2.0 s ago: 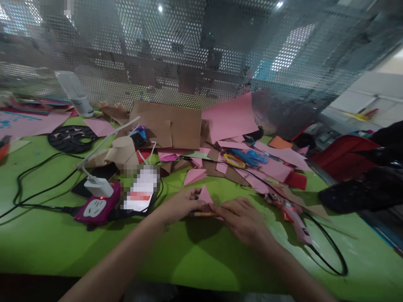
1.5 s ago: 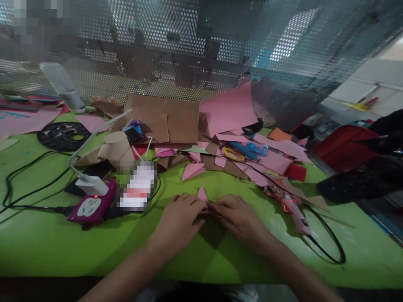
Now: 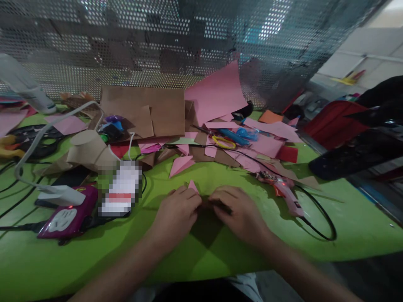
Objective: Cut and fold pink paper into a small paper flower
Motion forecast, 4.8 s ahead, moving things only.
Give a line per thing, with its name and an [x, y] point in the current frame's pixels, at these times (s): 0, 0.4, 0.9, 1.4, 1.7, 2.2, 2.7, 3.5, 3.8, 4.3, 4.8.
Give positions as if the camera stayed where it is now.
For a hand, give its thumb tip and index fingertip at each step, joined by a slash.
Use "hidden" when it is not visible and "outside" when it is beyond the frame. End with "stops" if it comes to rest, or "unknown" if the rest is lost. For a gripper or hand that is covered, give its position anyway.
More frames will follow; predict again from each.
left hand: [192, 206]/[200, 209] [193, 205]/[199, 208] [189, 208]/[199, 209] [194, 207]/[198, 210] [193, 206]/[197, 209] [189, 206]/[196, 206] [187, 203]/[193, 206] [186, 199]/[192, 197] [185, 198]/[192, 195] [185, 195]/[191, 196] [183, 193]/[189, 193]
right hand: [213, 203]/[208, 204] [213, 206]/[208, 207] [213, 206]/[210, 209] [214, 210]/[208, 209] [215, 209]/[210, 210] [210, 208]/[207, 208] [210, 202]/[207, 205] [206, 196]/[204, 198] [207, 197]/[203, 195] [207, 194]/[205, 196] [205, 192]/[202, 194]

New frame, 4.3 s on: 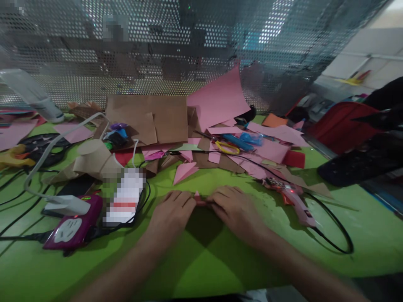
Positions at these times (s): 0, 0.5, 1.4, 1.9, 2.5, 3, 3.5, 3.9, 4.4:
folded pink paper piece: [199, 200] [199, 198] [201, 196] [203, 194] [204, 190] [202, 193] [203, 195] [204, 196] [204, 198]
left hand: [189, 204]/[195, 204] [187, 201]/[193, 202] [187, 200]/[195, 197] [192, 196]/[198, 189] [192, 195]/[197, 198] [188, 200]/[194, 198] [188, 202]/[192, 202] [187, 205]/[194, 205] [190, 202]/[195, 206]
right hand: [212, 203]/[209, 205] [210, 201]/[206, 202] [210, 198]/[207, 198] [209, 194]/[207, 197] [208, 186]/[207, 191] [207, 189]/[207, 191] [208, 189]/[206, 194] [208, 191]/[207, 198] [205, 195]/[204, 200]

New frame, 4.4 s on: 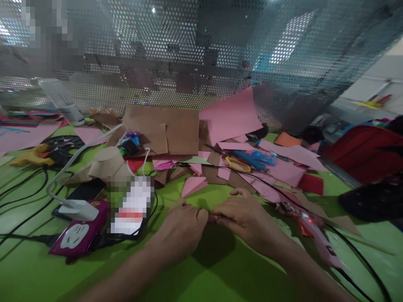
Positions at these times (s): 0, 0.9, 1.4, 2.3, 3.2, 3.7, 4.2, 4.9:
folded pink paper piece: [212, 218] [203, 203] [209, 205] [213, 213] [220, 208] [215, 186] stops
folded pink paper piece: [193, 185] [193, 185] [193, 185] [193, 185] [193, 185] [196, 185] [201, 190] [192, 205]
yellow pencil: hidden [231, 191] [237, 196] hidden [239, 201] [239, 190] [227, 194] [226, 194]
left hand: [196, 221]/[201, 225] [202, 196]/[207, 194] [205, 198]/[212, 196] [206, 200]/[212, 201] [201, 204]/[202, 199] [183, 199]/[190, 192] [188, 194]/[198, 186] [186, 199]/[191, 188]
right hand: [214, 215]/[212, 220] [221, 196]/[217, 199] [218, 208]/[215, 207] unknown

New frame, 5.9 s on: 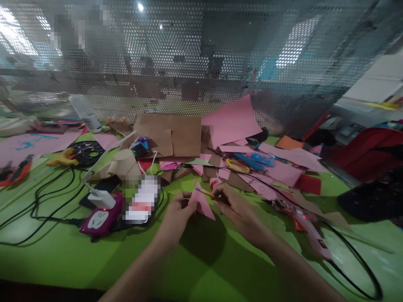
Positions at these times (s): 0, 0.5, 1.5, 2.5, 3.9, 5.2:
folded pink paper piece: [200, 203] [199, 199] [204, 219] [204, 213] [205, 219] [206, 218]
yellow pencil: [208, 194] [198, 208] [217, 226] [215, 230] [217, 236] hidden
left hand: [202, 201]/[198, 198] [196, 194]/[197, 198] [195, 231]/[205, 212] [202, 230]/[206, 232] [202, 238]/[206, 239] [198, 231]/[201, 234]
right hand: [214, 200]/[212, 201] [215, 207]/[201, 203] [216, 226]/[213, 230] [220, 232]/[216, 231] [222, 235]/[220, 242] [219, 234]/[216, 234]

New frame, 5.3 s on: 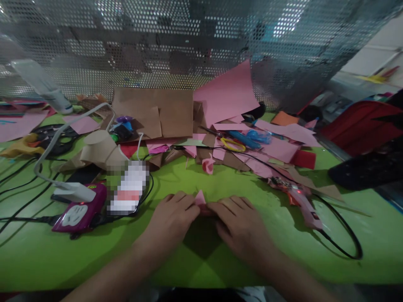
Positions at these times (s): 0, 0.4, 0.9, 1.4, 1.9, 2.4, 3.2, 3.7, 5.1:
folded pink paper piece: [201, 202] [200, 202] [201, 199] [202, 200] [201, 198] [203, 196] [209, 187] [212, 177] [209, 188]
left hand: [193, 213]/[196, 215] [191, 207]/[195, 209] [194, 211]/[198, 213] [191, 205]/[197, 205] [189, 201]/[193, 204] [191, 198]/[195, 199] [197, 190]/[201, 193] [211, 175]/[216, 186] [199, 192]/[199, 196]
right hand: [216, 216]/[209, 213] [214, 210]/[212, 217] [216, 209]/[209, 211] [213, 206]/[208, 208] [212, 201]/[207, 200] [213, 198]/[209, 202] [213, 189]/[210, 190] [220, 175]/[214, 173] [218, 185]/[212, 187]

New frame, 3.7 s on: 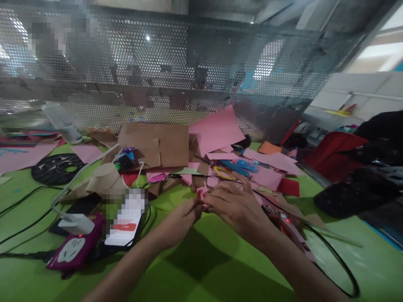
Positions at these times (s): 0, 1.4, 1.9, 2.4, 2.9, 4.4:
folded pink paper piece: [203, 206] [202, 217] [203, 218] [202, 216] [204, 219] [199, 206]
left hand: [203, 204]/[207, 215] [193, 221]/[193, 226] [193, 221]/[194, 227] [197, 217]/[194, 225] [195, 221]/[195, 227] [200, 206]/[203, 212]
right hand: [210, 204]/[205, 202] [209, 214]/[204, 216] [203, 217]/[205, 223] [206, 215]/[203, 213] [206, 217]/[208, 222] [205, 204]/[204, 204]

